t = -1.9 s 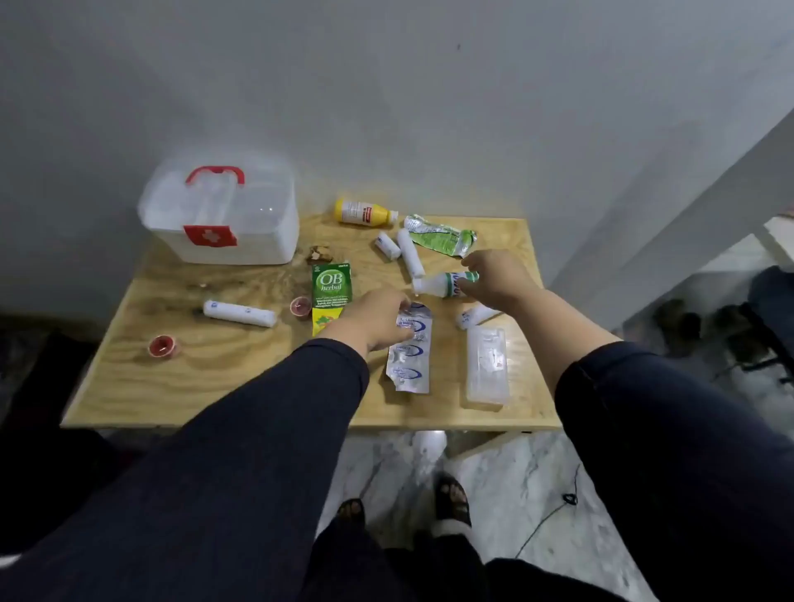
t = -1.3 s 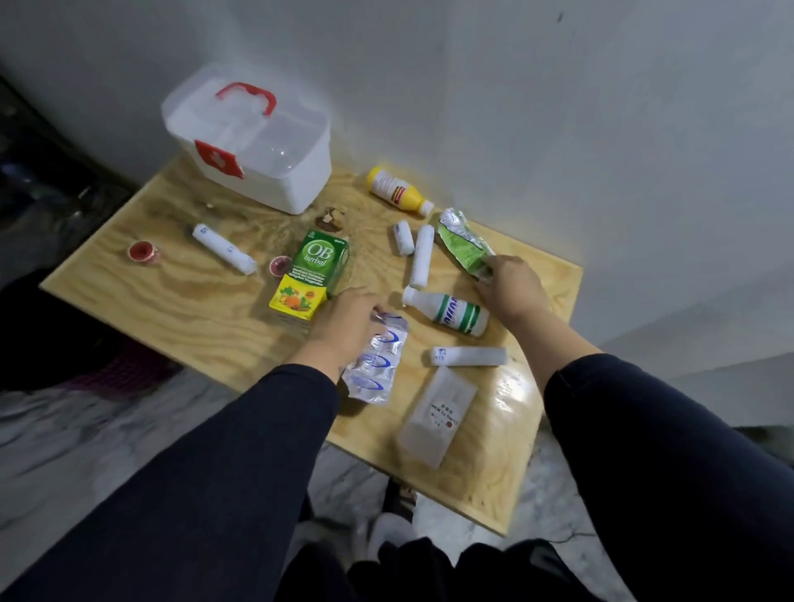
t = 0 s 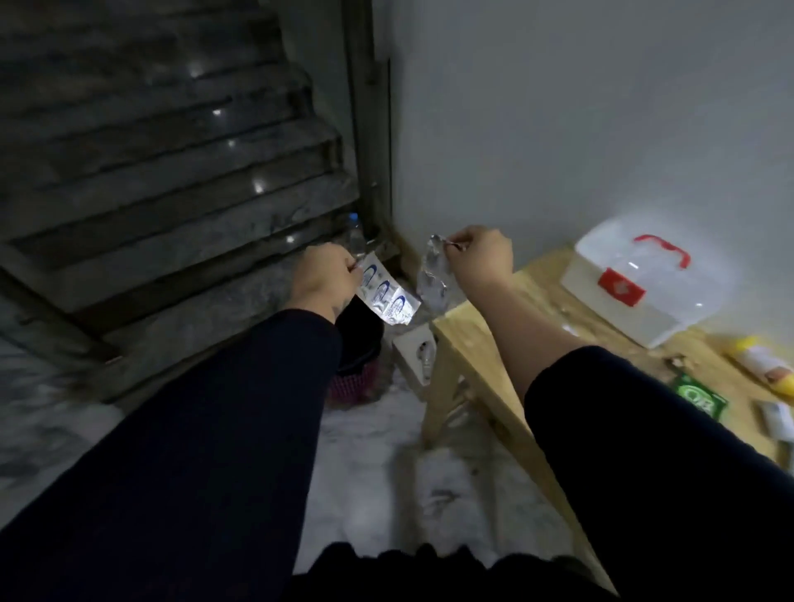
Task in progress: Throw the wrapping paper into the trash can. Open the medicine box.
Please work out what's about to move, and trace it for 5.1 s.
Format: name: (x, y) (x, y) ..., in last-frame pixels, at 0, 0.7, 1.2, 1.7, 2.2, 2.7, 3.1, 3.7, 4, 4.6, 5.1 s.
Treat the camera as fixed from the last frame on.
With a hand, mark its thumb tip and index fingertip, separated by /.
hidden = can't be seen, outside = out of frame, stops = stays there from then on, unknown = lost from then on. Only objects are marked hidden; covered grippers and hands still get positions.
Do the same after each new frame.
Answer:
silver and blue wrapper: (386, 292) (310, 290) (315, 310) hidden hidden hidden hidden hidden hidden hidden hidden
green foil wrapper: (433, 273) (330, 286) (325, 315) hidden hidden hidden hidden hidden hidden hidden hidden
white first aid box with clear lid: (645, 283) (645, 283) (645, 283) (645, 283) (645, 283) (639, 274) (639, 276) (638, 272) (637, 266) (640, 266) (643, 262)
green and yellow medicine carton: (700, 400) (700, 400) (700, 400) (700, 400) (700, 400) (700, 400) (700, 400) (700, 400) (700, 400) (700, 400) (661, 405)
left hand: (357, 268)/(353, 280) (295, 285)/(299, 288) (316, 307)/(312, 309) (377, 214)/(388, 209) (544, 230)/(570, 218) (599, 272)/(642, 235) (600, 262)/(643, 234) (603, 260)/(644, 230) (627, 241)/(665, 210) (686, 168)/(694, 170) (645, 215)/(668, 171)
right hand: (455, 245)/(448, 243) (342, 280)/(338, 281) (338, 309)/(342, 305) (393, 222)/(410, 208) (579, 260)/(614, 242) (616, 296)/(652, 261) (612, 301)/(651, 268) (623, 302)/(641, 275) (655, 263)/(703, 234) (658, 303)/(714, 306) (684, 350)/(736, 361)

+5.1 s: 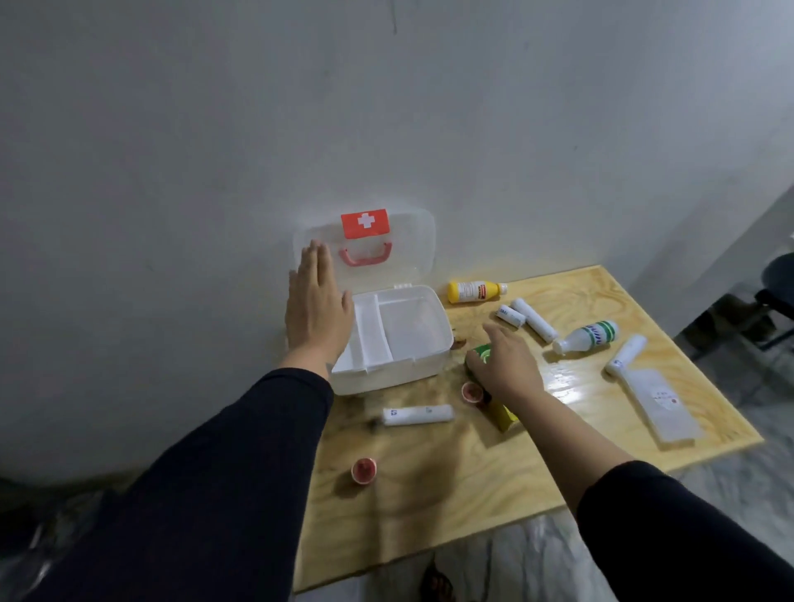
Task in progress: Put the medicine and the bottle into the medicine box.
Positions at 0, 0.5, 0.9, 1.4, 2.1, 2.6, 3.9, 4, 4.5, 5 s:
green and yellow medicine carton: (494, 390) (511, 369) (450, 306) (395, 326) (401, 336) stops
translucent flat plastic case: (661, 405) (661, 405) (661, 405) (661, 405) (661, 405) (661, 405) (560, 301) (518, 297) (407, 316) (392, 325)
left hand: (342, 286)/(316, 241) (377, 347)/(351, 322) (379, 351)/(354, 325) (379, 351)/(352, 325) (401, 332)/(388, 312) (537, 367)/(526, 346) (506, 346)/(494, 342) (463, 343)/(446, 332) (385, 363)/(339, 322) (383, 364)/(345, 327)
right hand: (468, 348)/(487, 320) (518, 400)/(541, 382) (467, 320)/(486, 273) (411, 324)/(405, 303) (442, 321)/(445, 300) (630, 391)/(642, 368) (577, 307)/(579, 278) (534, 304)/(536, 276) (422, 327)/(418, 295) (407, 327)/(391, 309)

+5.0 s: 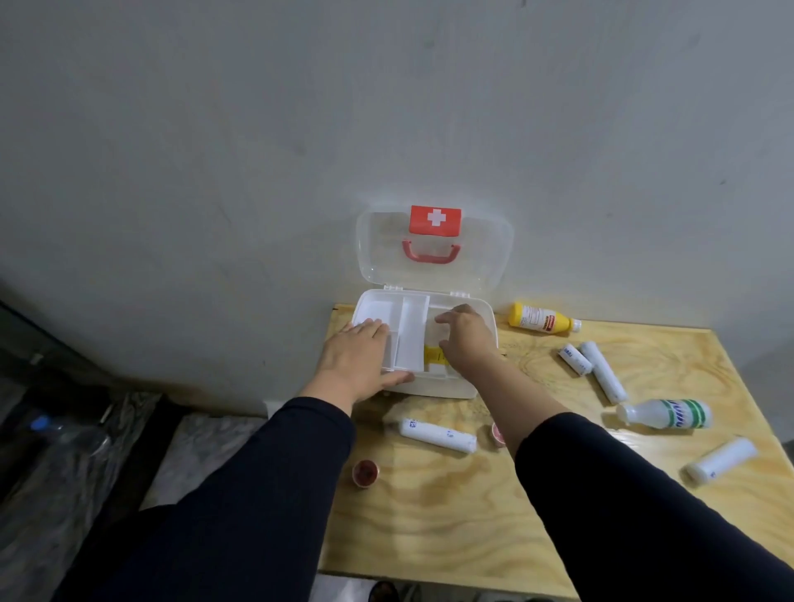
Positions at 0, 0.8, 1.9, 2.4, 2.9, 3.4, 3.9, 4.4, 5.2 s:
yellow bottle with white cap: (543, 319) (543, 319) (538, 309) (474, 305) (467, 331) (469, 318) stops
white bottle with green label: (667, 413) (667, 413) (667, 413) (667, 413) (667, 413) (662, 415) (657, 416) (660, 420) (501, 319)
left hand: (414, 372)/(387, 321) (442, 345)/(414, 311) (428, 343)/(414, 316) (428, 344)/(411, 318) (429, 342)/(412, 319) (503, 308)/(495, 277) (615, 387)/(608, 374) (616, 416)/(598, 397) (463, 360)/(439, 311)
right hand: (452, 339)/(441, 315) (581, 333)/(571, 316) (566, 291)/(560, 276) (490, 280)/(486, 265) (475, 310)/(469, 293) (580, 337)/(578, 316) (671, 420)/(648, 385) (675, 426)/(659, 405) (493, 324)/(507, 296)

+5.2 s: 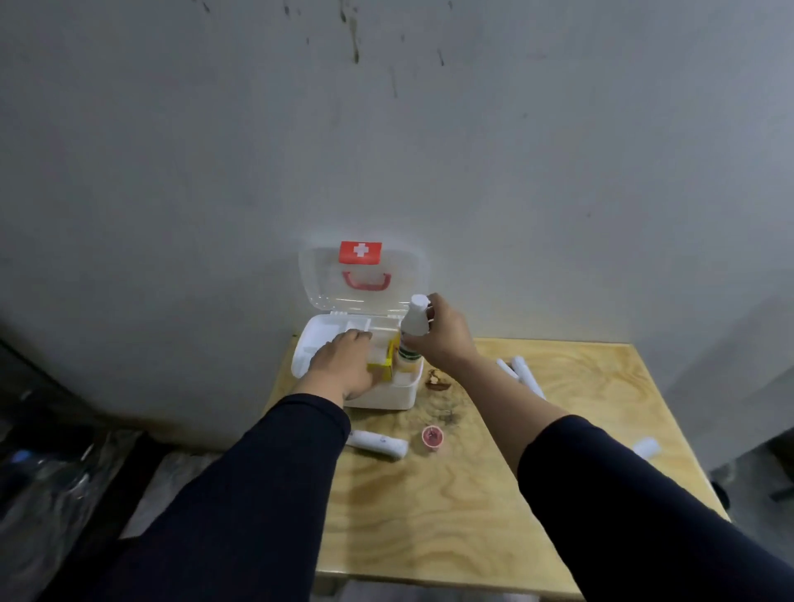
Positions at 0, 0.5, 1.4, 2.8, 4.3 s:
white bottle with green label: (413, 331) (392, 358) (403, 354) stops
long white bandage roll: (527, 376) (527, 376) (527, 376) (524, 321) hidden
long white bandage roll: (645, 448) (645, 448) (645, 448) (544, 324) hidden
left hand: (386, 368)/(370, 329) (383, 377)/(365, 339) (492, 373)/(495, 362) (495, 362)/(491, 348) (349, 366)/(332, 358)
right hand: (405, 335)/(420, 312) (405, 356)/(402, 339) (576, 398)/(574, 383) (531, 335)/(530, 340) (364, 362)/(365, 324)

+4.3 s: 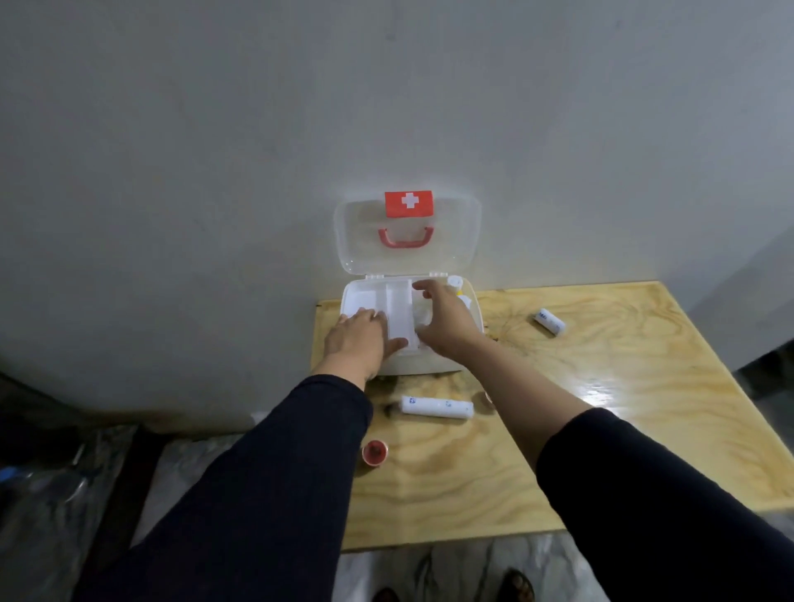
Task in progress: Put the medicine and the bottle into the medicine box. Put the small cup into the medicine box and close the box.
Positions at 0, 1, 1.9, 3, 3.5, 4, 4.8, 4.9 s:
long white bandage roll: (437, 407) (479, 364) (522, 328) (376, 310) (399, 310) (395, 322) stops
small red cup: (493, 397) (493, 397) (493, 397) (493, 397) (493, 397) (493, 397) (385, 424) (368, 434)
left hand: (406, 333)/(379, 327) (401, 336)/(380, 305) (400, 336)/(378, 305) (390, 346)/(345, 300) (390, 346)/(343, 300) (434, 349)/(425, 342) (365, 475)/(352, 450) (353, 482)/(339, 451)
right hand: (423, 327)/(416, 286) (486, 374)/(480, 359) (529, 330)/(524, 331) (365, 295)/(374, 309) (393, 290)/(412, 282) (481, 355)/(474, 351) (387, 443)/(374, 425) (370, 455)/(354, 439)

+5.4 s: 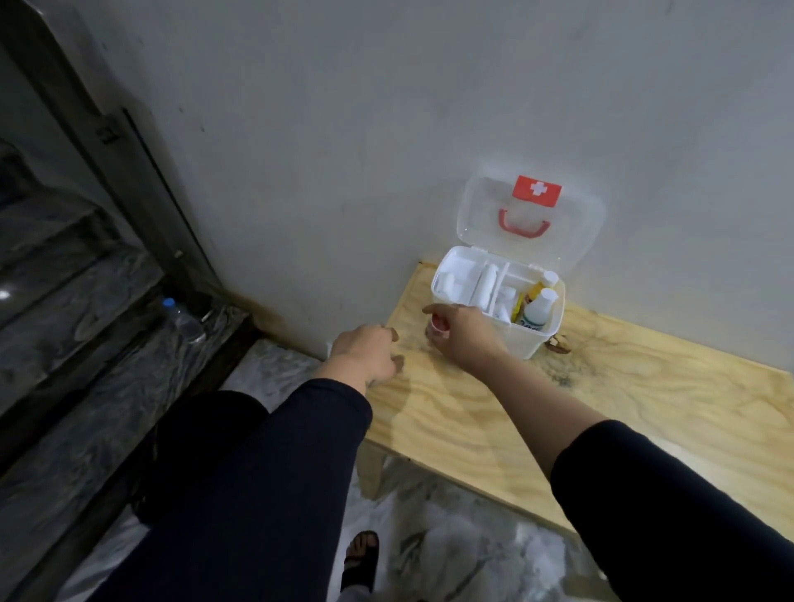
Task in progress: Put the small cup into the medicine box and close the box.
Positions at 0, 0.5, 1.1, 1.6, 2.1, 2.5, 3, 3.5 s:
white first aid box with clear lid: (505, 281) (505, 281) (505, 281) (505, 281) (500, 275) (494, 290) (497, 298) (498, 282)
small red cup: (439, 323) (470, 255) (462, 263) stops
small red cup: (433, 333) (454, 295) (476, 257) (467, 267) (467, 267) hidden hidden hidden
left hand: (403, 355)/(396, 330) (461, 299)/(441, 259) (466, 303)/(457, 266) (470, 301)/(461, 266) (477, 176)/(469, 179) (469, 245)/(456, 219) (476, 296)/(466, 252) (490, 296)/(490, 243)
right hand: (432, 324)/(423, 308) (465, 251)/(471, 245) (467, 267)/(477, 259) (482, 255)/(481, 248) (555, 203)/(560, 181) (532, 293)/(533, 263) (502, 322)/(522, 299) (501, 303)/(534, 261)

